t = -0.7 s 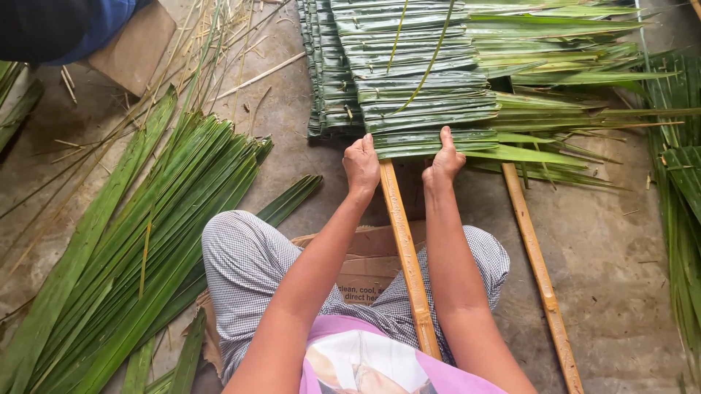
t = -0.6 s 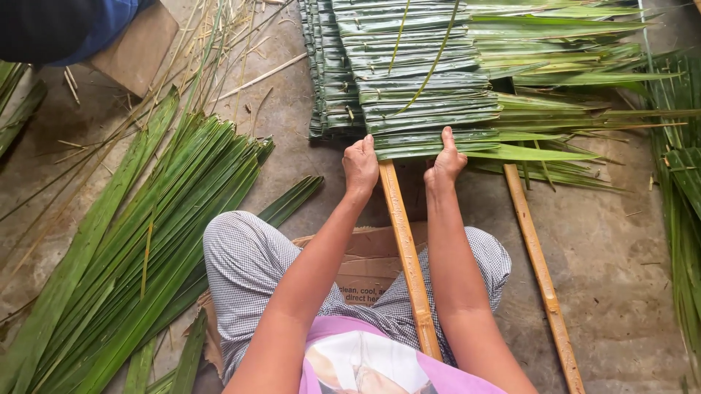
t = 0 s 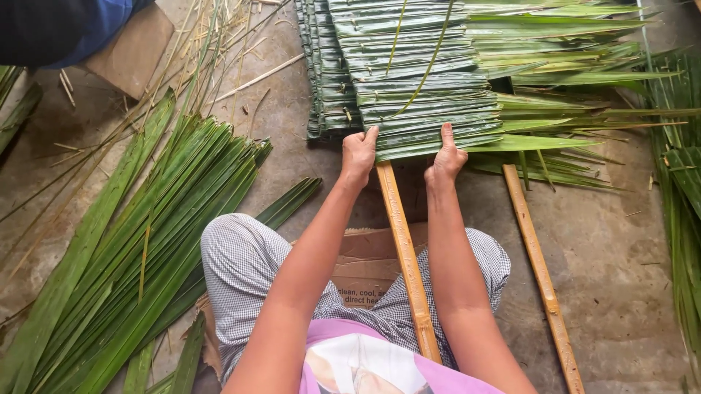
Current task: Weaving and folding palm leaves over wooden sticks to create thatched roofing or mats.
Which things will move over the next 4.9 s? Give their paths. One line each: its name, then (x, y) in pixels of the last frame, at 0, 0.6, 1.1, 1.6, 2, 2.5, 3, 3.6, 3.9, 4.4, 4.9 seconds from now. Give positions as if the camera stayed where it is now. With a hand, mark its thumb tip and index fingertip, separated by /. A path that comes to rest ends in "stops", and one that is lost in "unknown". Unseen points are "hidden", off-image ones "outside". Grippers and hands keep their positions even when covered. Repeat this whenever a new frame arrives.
palm leaf thatch panel on bamboo stick: (419, 83) (413, 81) (417, 78) (418, 77) (419, 80) (422, 81) (424, 78) (420, 82) (417, 84) (408, 78) (406, 74)
thin green stitching strip: (436, 53) (436, 53) (436, 53) (436, 53) (436, 53) (468, 25) (445, 19) (371, 75) (388, 68) (395, 109) (382, 75)
left hand: (373, 130)/(377, 142) (383, 132)/(381, 139) (389, 131)/(387, 137) (379, 133)/(378, 144) (369, 82)/(370, 78) (394, 69)/(395, 68) (388, 55)/(390, 60) (386, 124)/(385, 120) (384, 126)/(385, 126) (385, 131)/(381, 130) (364, 137)/(368, 130)
right hand: (449, 124)/(450, 131) (437, 127)/(440, 137) (408, 130)/(413, 139) (408, 130)/(416, 137) (409, 129)/(415, 139) (413, 133)/(420, 142) (414, 130)/(416, 132) (405, 127)/(410, 132) (403, 129)/(407, 134) (399, 132)/(404, 134) (402, 134)/(410, 142)

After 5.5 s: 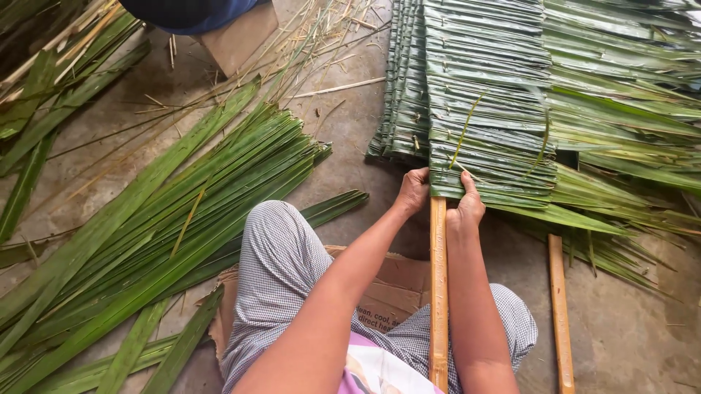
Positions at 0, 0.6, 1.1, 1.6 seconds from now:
thin green stitching strip: (476, 104) (499, 104) (494, 104) (486, 101)
left hand: (442, 183)/(444, 182) (401, 173)/(422, 169) (429, 189)/(434, 186) (434, 188)/(433, 186)

